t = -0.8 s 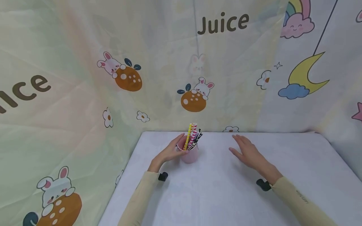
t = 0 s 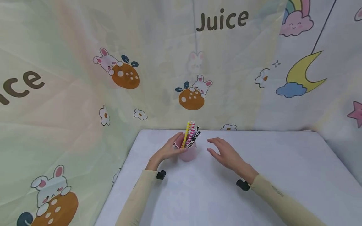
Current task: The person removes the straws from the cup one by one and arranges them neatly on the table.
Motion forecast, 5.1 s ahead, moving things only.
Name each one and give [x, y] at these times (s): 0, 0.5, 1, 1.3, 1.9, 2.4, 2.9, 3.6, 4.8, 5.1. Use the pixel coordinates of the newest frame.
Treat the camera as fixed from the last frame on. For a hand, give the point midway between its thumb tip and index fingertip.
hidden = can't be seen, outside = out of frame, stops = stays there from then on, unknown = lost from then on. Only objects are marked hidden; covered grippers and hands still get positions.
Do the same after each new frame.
black and white striped straw: [190, 143] [190, 143] [190, 143] [190, 144] [189, 144] [189, 143] [189, 140] [194, 135] [222, 132] [227, 134]
right hand: [209, 147] [199, 150] [192, 148] [189, 147] [188, 147] [188, 146] [191, 141] [198, 134] [223, 135] [227, 136]

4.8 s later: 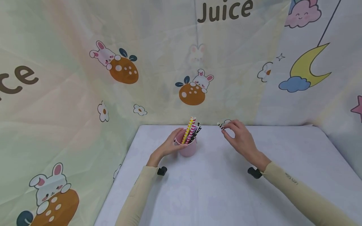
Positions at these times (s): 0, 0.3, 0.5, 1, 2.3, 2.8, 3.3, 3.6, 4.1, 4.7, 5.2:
black and white striped straw: [224, 129] [229, 131] [232, 134] [235, 141] stops
right hand: [225, 131] [228, 133] [230, 135] [228, 141] [225, 142] [216, 137] [206, 130] [200, 130] [191, 135] stops

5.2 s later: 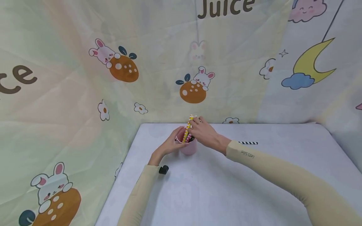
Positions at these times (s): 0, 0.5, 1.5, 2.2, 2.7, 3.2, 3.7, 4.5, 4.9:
pink and white striped straw: [189, 134] [191, 131] [200, 125] [218, 126] [230, 131] [236, 145] stops
right hand: [194, 133] [198, 130] [215, 125] [233, 128] [244, 134] [248, 147] [249, 150] stops

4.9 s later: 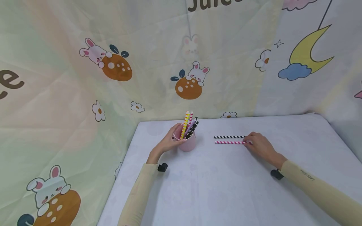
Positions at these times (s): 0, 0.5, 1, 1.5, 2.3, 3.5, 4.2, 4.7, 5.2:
right hand: [247, 145] [246, 145] [245, 143] [239, 137] [222, 128] [195, 122] [188, 128] stops

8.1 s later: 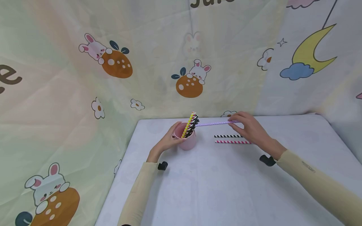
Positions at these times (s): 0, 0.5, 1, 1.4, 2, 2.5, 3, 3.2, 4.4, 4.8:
lavender straw: [217, 124] [228, 135] [233, 143] [235, 146] stops
right hand: [231, 125] [241, 137] [246, 145] [248, 148] [248, 151] [248, 151] [247, 151] [248, 152] [237, 140] [229, 135]

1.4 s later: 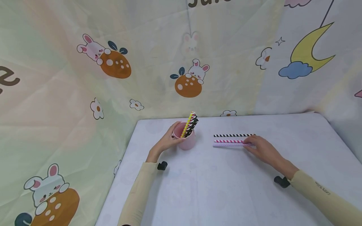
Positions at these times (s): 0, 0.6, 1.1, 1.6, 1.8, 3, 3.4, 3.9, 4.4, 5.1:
right hand: [247, 147] [247, 150] [247, 151] [247, 151] [247, 151] [236, 140] [228, 135] [213, 126] [201, 120] [188, 120]

